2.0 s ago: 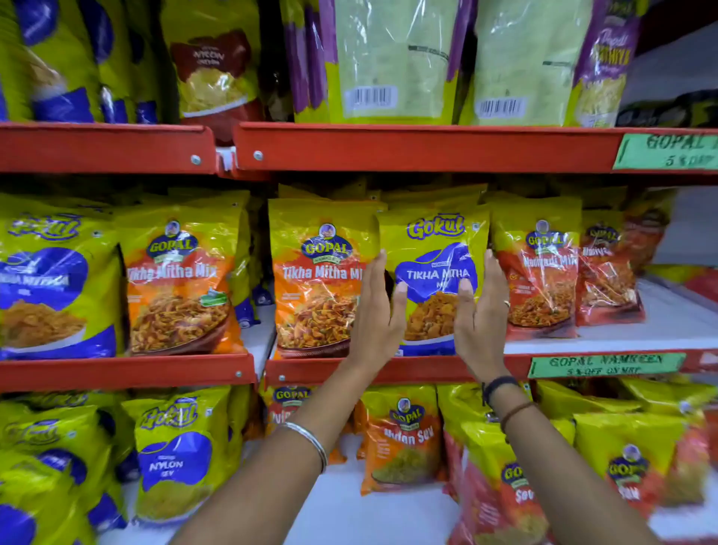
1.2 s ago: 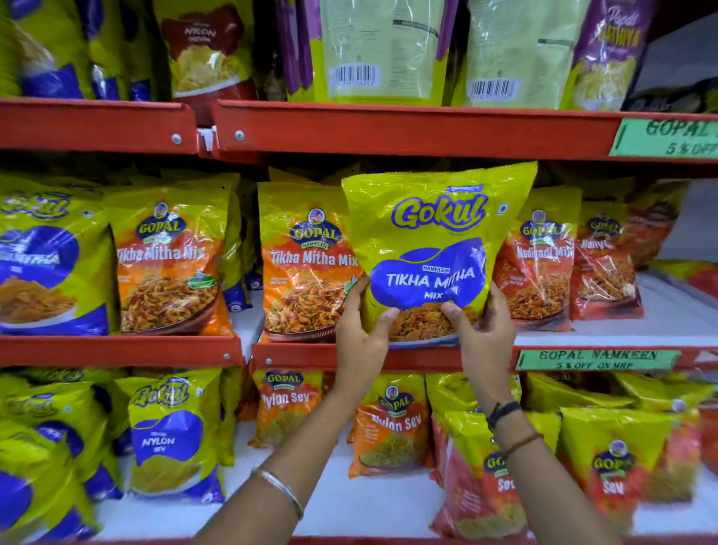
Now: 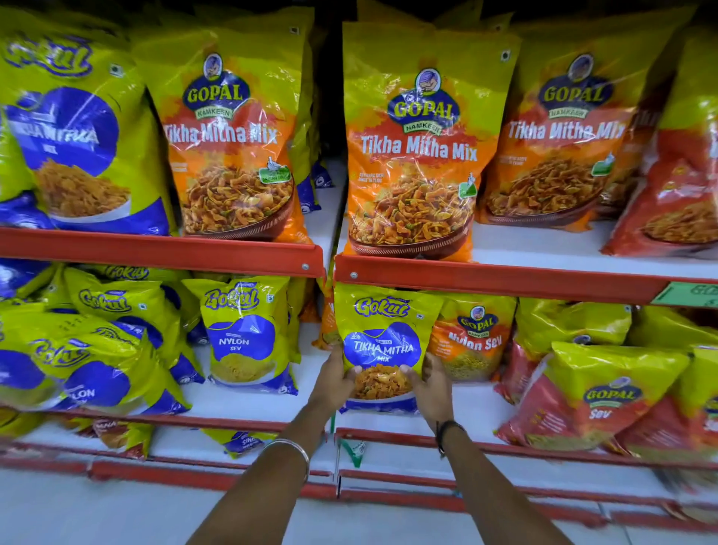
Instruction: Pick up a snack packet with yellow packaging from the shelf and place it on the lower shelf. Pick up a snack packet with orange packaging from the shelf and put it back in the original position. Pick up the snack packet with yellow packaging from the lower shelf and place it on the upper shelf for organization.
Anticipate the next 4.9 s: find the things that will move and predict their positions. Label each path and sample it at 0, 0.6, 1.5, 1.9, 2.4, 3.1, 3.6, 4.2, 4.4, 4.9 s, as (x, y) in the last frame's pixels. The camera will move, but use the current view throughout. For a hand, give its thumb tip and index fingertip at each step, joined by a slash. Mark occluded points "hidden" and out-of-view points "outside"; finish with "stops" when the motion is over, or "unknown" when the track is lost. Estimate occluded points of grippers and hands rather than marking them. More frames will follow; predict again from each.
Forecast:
yellow and blue Gokul Tikha Mitha Mix packet: (384, 347) (380, 357) (380, 357) (380, 357) (380, 357) (380, 357) (380, 357) (383, 347) (382, 349) (341, 338)
orange Gopal Tikha Mitha Mix packet: (227, 137) (227, 137) (267, 150) (305, 266) (398, 213) (617, 149) (578, 166) stops
left hand: (359, 368)/(353, 346) (220, 216)/(211, 196) (204, 245)/(187, 204) (254, 331)/(244, 295) (336, 291)/(314, 249) (555, 215)/(525, 174) (513, 239)/(504, 207) (365, 375)/(361, 344) (355, 385)/(349, 353) (300, 380)/(291, 344)
right hand: (398, 362)/(414, 355) (306, 217)/(319, 198) (298, 248)/(331, 205) (322, 343)/(360, 296) (419, 308)/(438, 266) (616, 231)/(640, 199) (589, 244)/(617, 223) (394, 373)/(410, 355) (397, 380)/(405, 364) (359, 379)/(374, 357)

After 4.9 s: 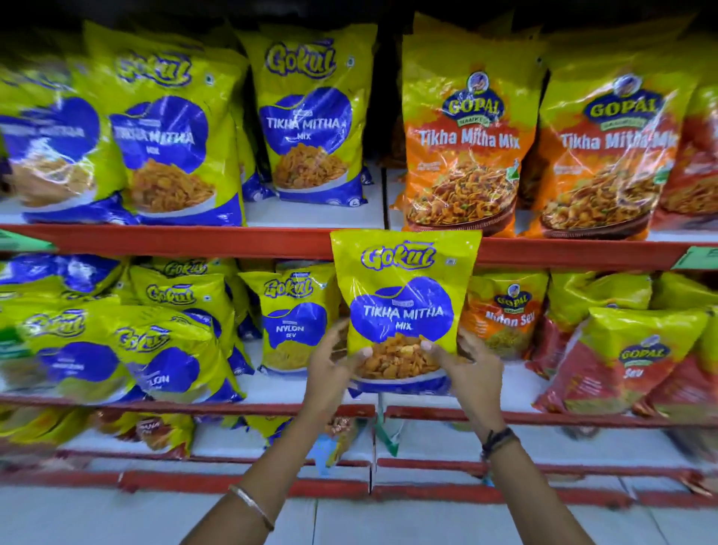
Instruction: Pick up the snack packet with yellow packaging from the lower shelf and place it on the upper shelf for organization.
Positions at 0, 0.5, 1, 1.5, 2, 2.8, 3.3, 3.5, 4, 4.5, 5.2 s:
yellow and blue Gokul Tikha Mitha Mix packet: (402, 311) (375, 255) (321, 124) (318, 142) (315, 141) (312, 138) (306, 145) stops
orange Gopal Tikha Mitha Mix packet: (611, 146) (611, 146) (611, 146) (611, 146) (611, 146) (611, 146) (611, 146) (611, 146) (599, 153) (591, 156) (594, 150)
left hand: (372, 348)/(356, 320) (325, 287)/(313, 265) (277, 186)/(249, 153) (284, 180)/(261, 153) (253, 78)/(235, 98) (308, 157)/(302, 114) (468, 165)/(466, 121) (468, 173)/(469, 130) (563, 83)/(549, 107) (552, 73)/(547, 80) (604, 176)/(599, 131)
right hand: (425, 344)/(435, 325) (403, 282)/(410, 275) (349, 181)/(369, 155) (334, 166)/(355, 161) (363, 55)/(380, 88) (327, 153)/(334, 112) (486, 157)/(494, 118) (489, 161)/(495, 121) (716, 73)/(707, 78) (703, 71)/(679, 93) (616, 176)/(631, 138)

